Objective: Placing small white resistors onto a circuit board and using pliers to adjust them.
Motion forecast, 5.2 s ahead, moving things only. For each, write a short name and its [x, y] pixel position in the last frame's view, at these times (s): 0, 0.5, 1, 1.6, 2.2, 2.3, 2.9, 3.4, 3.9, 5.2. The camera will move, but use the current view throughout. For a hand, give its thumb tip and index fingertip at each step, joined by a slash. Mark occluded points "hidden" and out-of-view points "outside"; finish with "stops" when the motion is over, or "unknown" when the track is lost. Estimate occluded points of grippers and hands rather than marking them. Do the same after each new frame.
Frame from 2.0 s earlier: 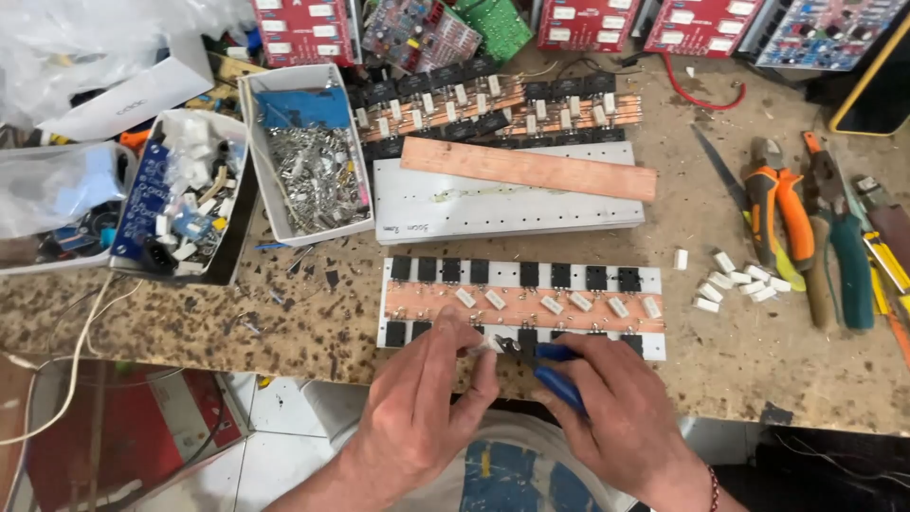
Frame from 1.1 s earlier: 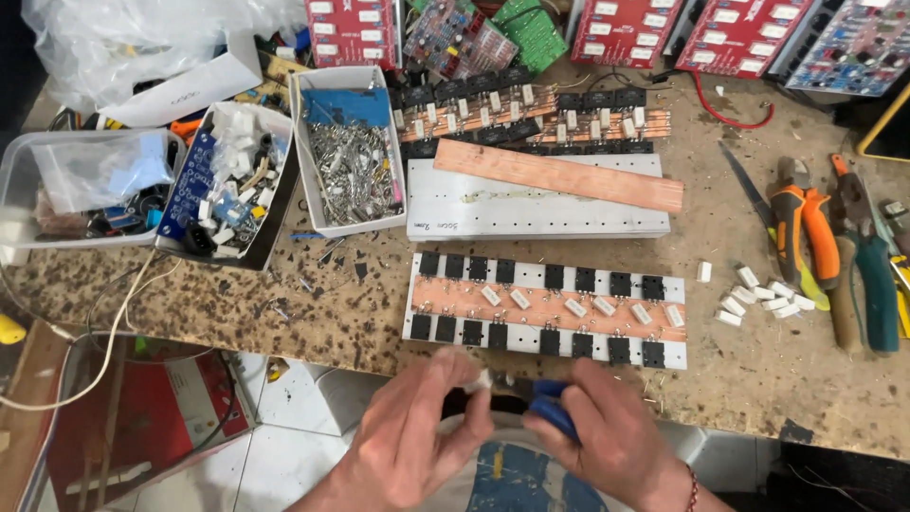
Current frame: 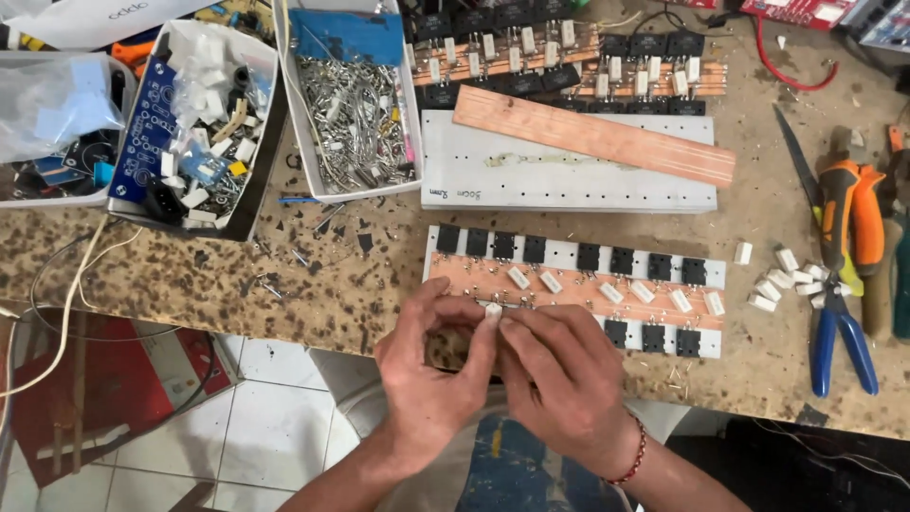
small white ceramic resistor: [493, 310] [494, 285] [494, 311] [507, 331] [506, 282] [499, 277] [488, 272] stops
left hand: [490, 320]/[457, 283] [445, 312]/[423, 274] [473, 306]/[461, 260] [496, 321]/[489, 279] [395, 282]/[375, 240] [365, 288]/[338, 252] [380, 290]/[363, 255] [419, 296]/[413, 263] [481, 288]/[460, 256] [439, 285]/[420, 250]
right hand: [489, 338]/[505, 327] [492, 293]/[500, 285] [493, 319]/[504, 310] [504, 344]/[518, 332] [508, 286]/[519, 284] [495, 279]/[512, 280] [484, 273]/[497, 275] [484, 267]/[500, 275] [524, 316]/[539, 318] [586, 333]/[587, 336]

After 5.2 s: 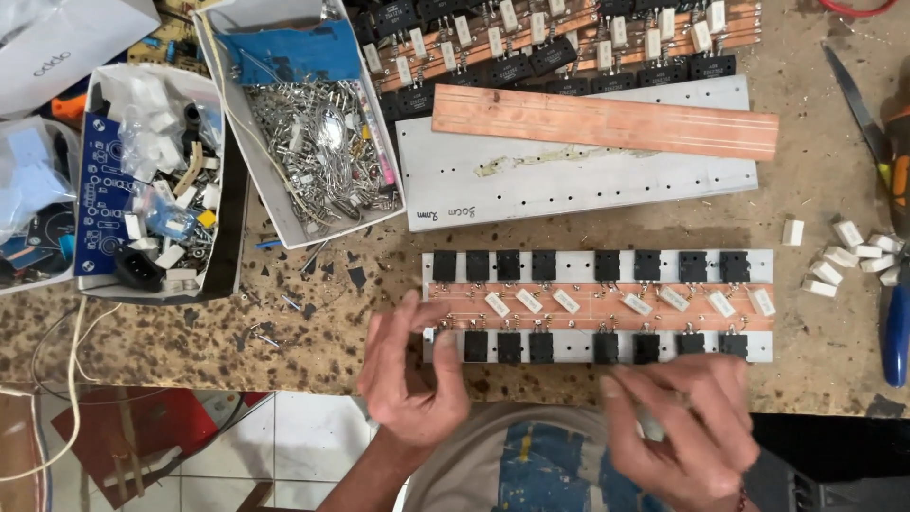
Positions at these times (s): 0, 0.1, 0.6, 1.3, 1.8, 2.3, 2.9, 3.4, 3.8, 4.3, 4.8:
small white ceramic resistor: [498, 304] [498, 304] [480, 298] [486, 311] [482, 312] [488, 295] [487, 296] [490, 299] [499, 305] stops
left hand: [439, 333]/[410, 299] [419, 330]/[394, 299] [440, 306]/[417, 279] [474, 319]/[447, 275] [476, 320]/[449, 281] [387, 297]/[349, 257] [407, 313]/[379, 276] [450, 313]/[428, 286] [489, 310]/[491, 290] [499, 304]/[504, 289] [494, 309]/[502, 290]
right hand: [613, 368]/[615, 373] [547, 354]/[561, 345] [465, 293]/[485, 299] [484, 318]/[500, 312] [482, 322]/[493, 312] [474, 300]/[496, 304] [471, 302]/[493, 303] [475, 309]/[499, 301] [625, 360]/[624, 361] [722, 342]/[724, 351] [701, 356]/[704, 361]

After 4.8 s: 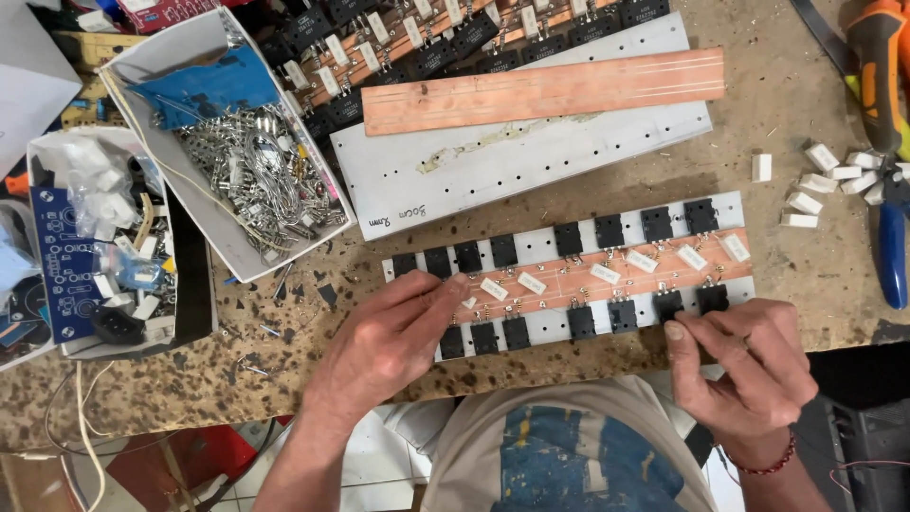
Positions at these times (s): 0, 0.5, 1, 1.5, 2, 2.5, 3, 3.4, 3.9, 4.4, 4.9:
left hand: [456, 304]/[459, 286] [460, 308]/[459, 301] [456, 309]/[456, 294] [323, 377]/[304, 370] [325, 374]/[314, 361] [327, 373]/[318, 361] [372, 356]/[357, 342] [420, 307]/[400, 275] [420, 309]/[403, 280] stops
right hand: [675, 317]/[680, 320] [666, 329]/[671, 328] [661, 344]/[664, 348] [456, 322]/[465, 310] [429, 302]/[451, 298] [433, 299]/[454, 295] [437, 296]/[453, 295] [441, 293]/[453, 298] [441, 292]/[455, 295] stops

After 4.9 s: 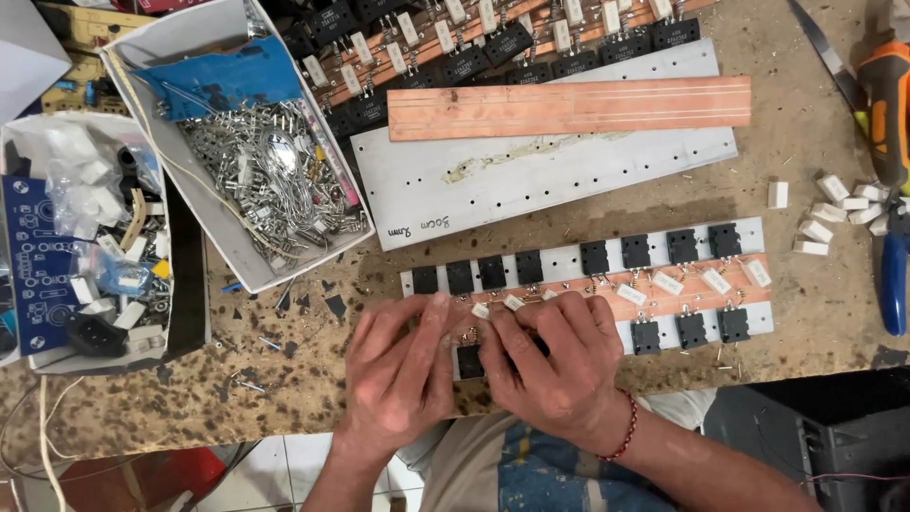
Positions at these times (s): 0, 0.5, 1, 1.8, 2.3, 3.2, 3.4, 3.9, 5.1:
left hand: [442, 327]/[437, 302] [461, 313]/[450, 272] [478, 294]/[491, 258] [474, 293]/[505, 256] [436, 310]/[441, 274] [444, 361]/[442, 333] [452, 361]/[449, 338] [395, 423]/[335, 432] [371, 393]/[321, 386]
right hand: [479, 318]/[495, 316] [481, 320]/[496, 319] [484, 320]/[499, 320] [491, 321]/[507, 340] [474, 323]/[493, 319] [568, 438]/[577, 416] [597, 443]/[602, 421] [711, 374]/[704, 376] [871, 244]/[856, 225]

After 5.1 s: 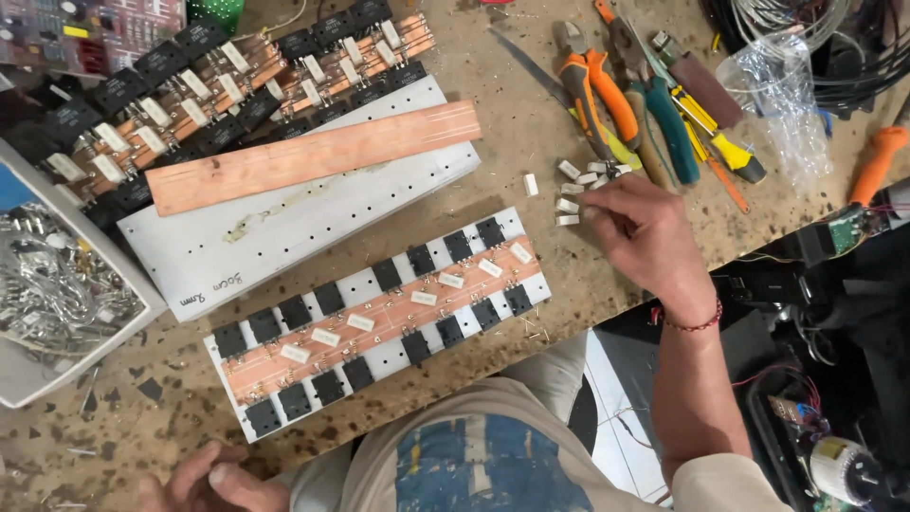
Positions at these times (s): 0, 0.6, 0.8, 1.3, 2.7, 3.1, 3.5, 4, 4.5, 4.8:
small white ceramic resistor: [567, 206] [506, 294] [481, 331] [400, 447] [366, 457] [362, 459] [379, 459] [372, 468] [347, 473] [340, 480]
left hand: [214, 465]/[143, 477] [215, 482]/[142, 502] [203, 492]/outside [354, 506]/[338, 473] [363, 477]/[344, 460] [363, 475]/[346, 453] [348, 483]/[344, 455] [364, 484]/[361, 472] [358, 509]/[321, 456] [349, 487]/[330, 467]
right hand: [590, 210]/[576, 198] [577, 210]/[569, 202] [574, 213]/[568, 179] [403, 466]/[385, 427] [386, 433]/[371, 442] [396, 433]/[371, 411] [390, 467]/[374, 445] [387, 475]/[368, 454] [359, 468]/[338, 465] [365, 476]/[340, 463]

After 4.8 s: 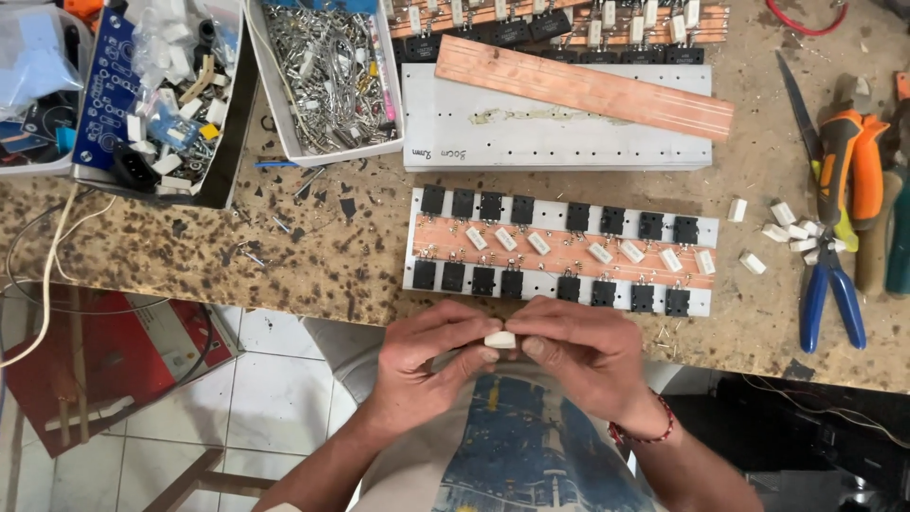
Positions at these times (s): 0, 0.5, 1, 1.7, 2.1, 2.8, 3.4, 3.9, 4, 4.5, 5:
small white ceramic resistor: [499, 340] [497, 349] [464, 309] [487, 307] [468, 325] [460, 348] [475, 330] [469, 329] [469, 326] [472, 326] [460, 320]
left hand: [496, 352]/[497, 326] [492, 365]/[495, 337] [471, 330]/[456, 303] [454, 312]/[461, 290] [463, 324]/[462, 301] [448, 340]/[459, 317] [405, 303]/[394, 263] [461, 333]/[447, 292] [463, 329]/[449, 291] [470, 336]/[465, 286] [455, 327]/[448, 279]
right hand: [523, 348]/[513, 325] [514, 349]/[503, 337] [488, 332]/[477, 309] [484, 319]/[487, 299] [474, 336]/[477, 322] [464, 357]/[469, 350] [478, 335]/[482, 325] [475, 334]/[477, 324] [473, 333]/[478, 327] [475, 332]/[478, 318] [474, 347]/[464, 326]

